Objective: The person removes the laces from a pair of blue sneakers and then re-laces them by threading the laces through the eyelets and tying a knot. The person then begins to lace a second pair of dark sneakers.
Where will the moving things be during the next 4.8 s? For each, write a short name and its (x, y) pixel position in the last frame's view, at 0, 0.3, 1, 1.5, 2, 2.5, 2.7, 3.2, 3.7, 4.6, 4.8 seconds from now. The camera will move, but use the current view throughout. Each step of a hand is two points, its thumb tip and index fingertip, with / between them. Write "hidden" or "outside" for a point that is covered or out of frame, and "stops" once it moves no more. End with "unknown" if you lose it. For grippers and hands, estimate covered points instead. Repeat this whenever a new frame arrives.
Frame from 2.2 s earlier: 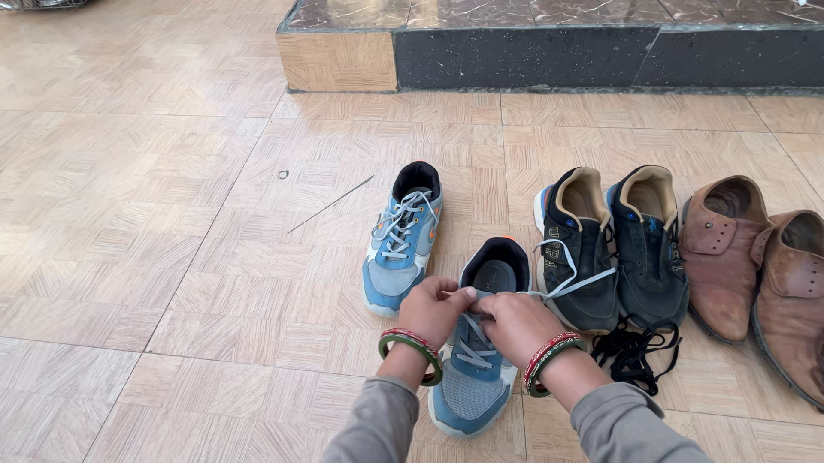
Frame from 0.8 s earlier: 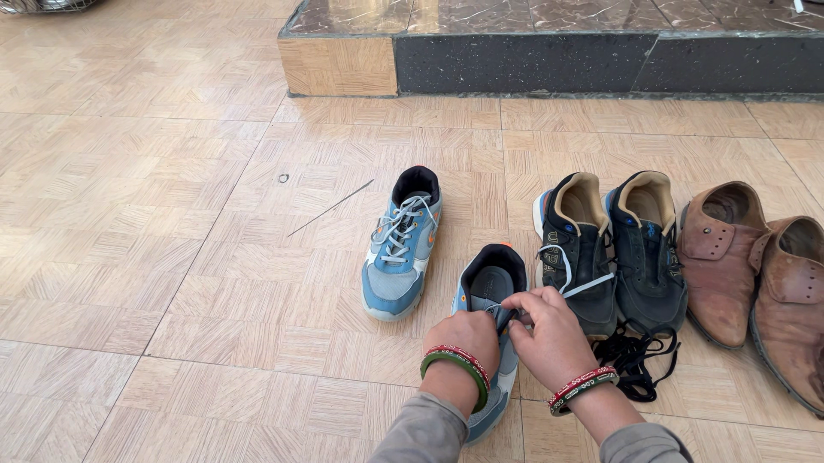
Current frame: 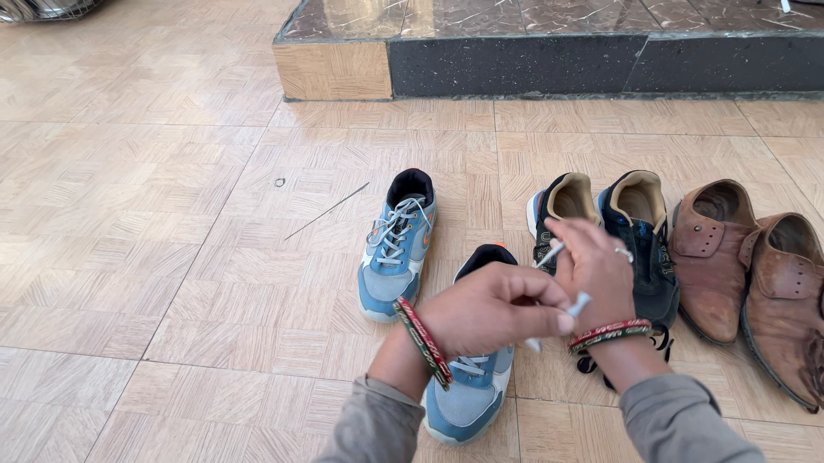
blue and grey sneaker: (474, 358) (474, 358) (474, 358) (479, 343) (484, 338) (482, 344) (483, 344) (486, 347) (487, 345) (471, 350) (481, 346)
light grey shoelace: (556, 289) (576, 265) (570, 274) (573, 335) (591, 299) (525, 322) (514, 339) (510, 343) (503, 338) (456, 339) (481, 308)
left hand: (564, 326)/(568, 325) (596, 326)/(589, 325) (576, 337)/(552, 335) (479, 300)/(489, 291) (476, 347)/(486, 345) (478, 340)/(488, 327) (478, 330)/(487, 321) (488, 346)/(491, 339) (482, 349)/(492, 342) (393, 247)/(399, 233) (481, 327)/(482, 317)
right hand: (562, 247)/(551, 219) (562, 207)/(570, 175) (601, 225)/(589, 239) (678, 197)/(663, 200) (761, 137)/(739, 147) (544, 316)/(541, 325) (519, 341)/(523, 350) (514, 349)/(522, 358) (501, 348)/(505, 357) (520, 351)/(503, 325) (505, 347)/(501, 317)

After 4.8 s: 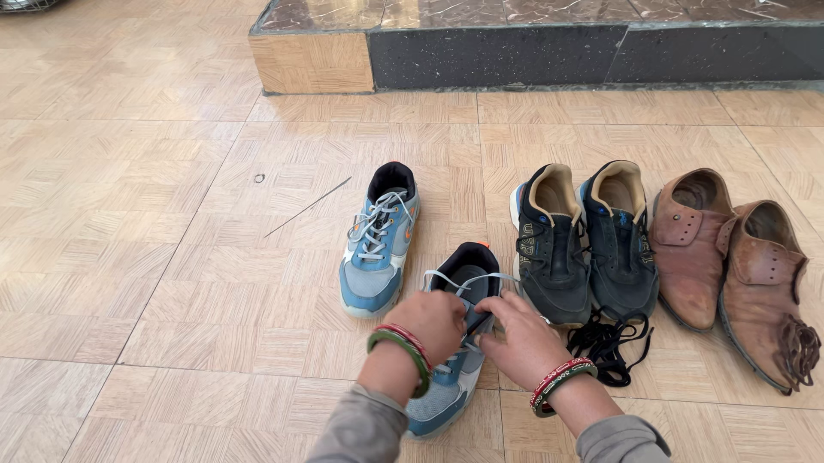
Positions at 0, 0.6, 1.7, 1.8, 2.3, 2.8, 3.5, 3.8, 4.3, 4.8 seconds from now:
blue and grey sneaker: (453, 341) (444, 346) (448, 342) (446, 332) (464, 344) (472, 341) (475, 339) (474, 342) (470, 338) (463, 339)
light grey shoelace: (458, 302) (446, 320) (444, 301) (448, 297) (459, 308) (466, 310) (472, 309) (470, 306) (472, 304) (488, 279)
left hand: (458, 321)/(459, 312) (430, 291)/(437, 277) (451, 328)/(446, 337) (445, 325)/(433, 329) (413, 273)/(414, 275) (451, 331)/(452, 331) (469, 315)/(457, 303) (465, 324)/(452, 322) (473, 313)/(466, 317) (478, 272)/(467, 281)
right hand: (482, 341)/(478, 310) (463, 324)/(475, 322) (468, 335)/(469, 316) (463, 334)/(467, 319) (496, 322)/(494, 313) (491, 330)/(489, 326) (480, 313)/(484, 297) (477, 323)/(480, 321) (480, 319)/(483, 322) (501, 245)/(497, 255)

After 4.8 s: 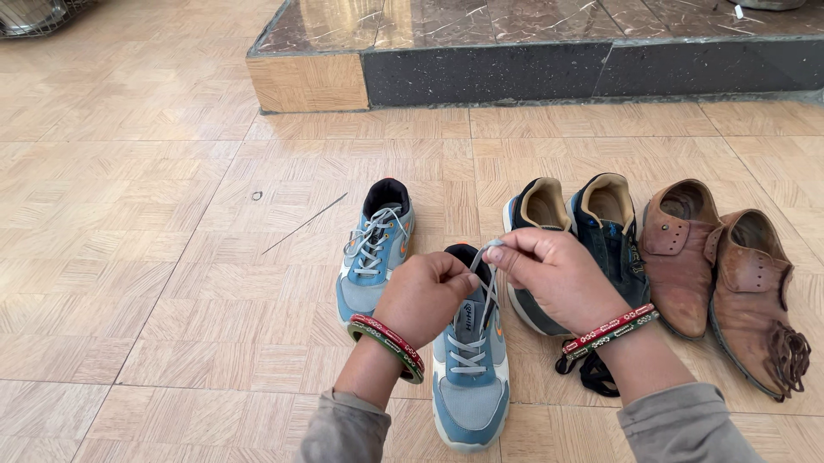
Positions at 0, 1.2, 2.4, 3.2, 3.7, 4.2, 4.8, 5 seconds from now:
light grey shoelace: (482, 289) (469, 315) (431, 297) (419, 298) (447, 337) (451, 333) (449, 341) (451, 341)
left hand: (472, 283)/(462, 291) (393, 188)/(409, 182) (298, 218)/(308, 215) (342, 235)/(337, 232) (416, 304)/(419, 305) (428, 329)/(427, 327) (430, 309)/(427, 305) (444, 309)/(429, 295)
right hand: (493, 256)/(490, 266) (549, 175)/(524, 177) (459, 305)/(465, 335) (443, 316)/(420, 313) (477, 310)/(459, 298) (466, 331)/(449, 318) (450, 323)/(446, 317) (455, 319)/(451, 308)

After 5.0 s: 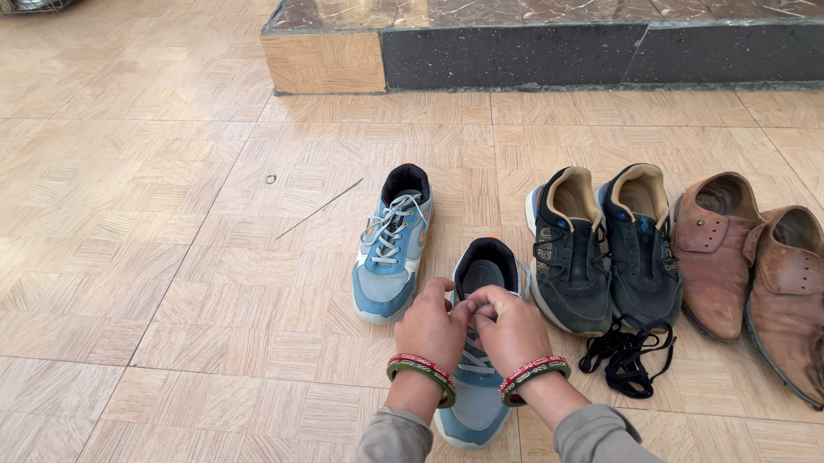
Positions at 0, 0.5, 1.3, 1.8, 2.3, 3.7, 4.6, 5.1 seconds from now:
light grey shoelace: (471, 337) (513, 279) (534, 228) (479, 281) (489, 295) (453, 307) (464, 304) (475, 294)
left hand: (466, 303)/(449, 288) (455, 308)/(469, 299) (510, 286)/(504, 293) (491, 307)/(501, 287) (501, 291)/(500, 286) (390, 233)/(409, 230) (416, 206)/(404, 205) (475, 325)/(480, 317)
right hand: (477, 314)/(472, 303) (624, 207)/(639, 190) (658, 103)/(677, 76) (525, 274)/(511, 258) (513, 325)/(506, 312) (480, 329)/(471, 332) (495, 335)/(490, 310) (515, 333)/(504, 322)

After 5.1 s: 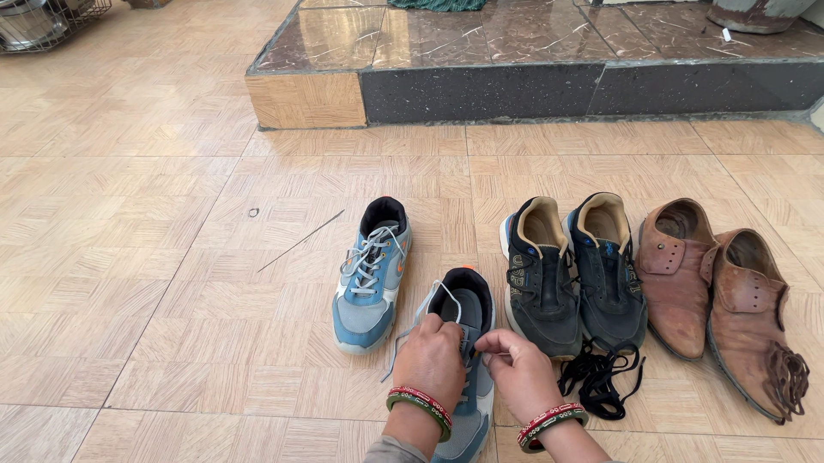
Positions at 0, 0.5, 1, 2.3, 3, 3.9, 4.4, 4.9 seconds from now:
blue and grey sneaker: (461, 367) (456, 368) (456, 364) (460, 369) (462, 373) (463, 374) (450, 378) (467, 385)
light grey shoelace: (451, 322) (449, 335) (440, 328) (444, 326) (447, 330) (453, 331) (432, 327) (465, 360)
left hand: (451, 352)/(456, 344) (435, 322)/(440, 320) (478, 352)/(474, 353) (458, 343)/(465, 337) (465, 351)/(476, 345) (475, 364)/(473, 366) (320, 233)/(327, 227) (476, 359)/(475, 351)
right hand: (491, 358)/(480, 347) (488, 356)/(482, 348) (488, 356)/(475, 353) (482, 357)/(480, 354) (487, 358)/(499, 350) (483, 361)/(502, 329) (490, 350)/(490, 359) (493, 356)/(494, 362)

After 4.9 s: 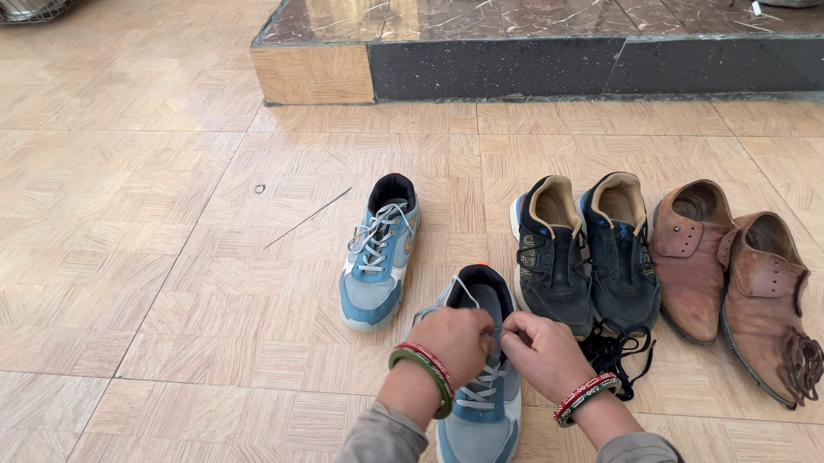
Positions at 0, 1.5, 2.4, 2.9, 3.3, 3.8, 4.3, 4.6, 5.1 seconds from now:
light grey shoelace: (476, 341) (476, 340) (477, 338) (480, 333) (484, 330) (472, 335) (472, 331) (471, 327) (491, 319)
left hand: (488, 340)/(487, 332) (446, 325)/(460, 319) (465, 322)/(464, 323) (470, 328)/(456, 323) (483, 317)/(478, 321) (462, 333)/(449, 335) (446, 318)/(460, 310) (447, 343)/(463, 336) (447, 343)/(465, 336)
right hand: (505, 337)/(506, 344) (510, 328)/(518, 299) (492, 338)/(494, 345) (495, 331)/(498, 333) (496, 331)/(499, 338) (496, 332)/(503, 336) (504, 310)/(497, 302) (481, 336)/(478, 318) (513, 255)/(501, 262)

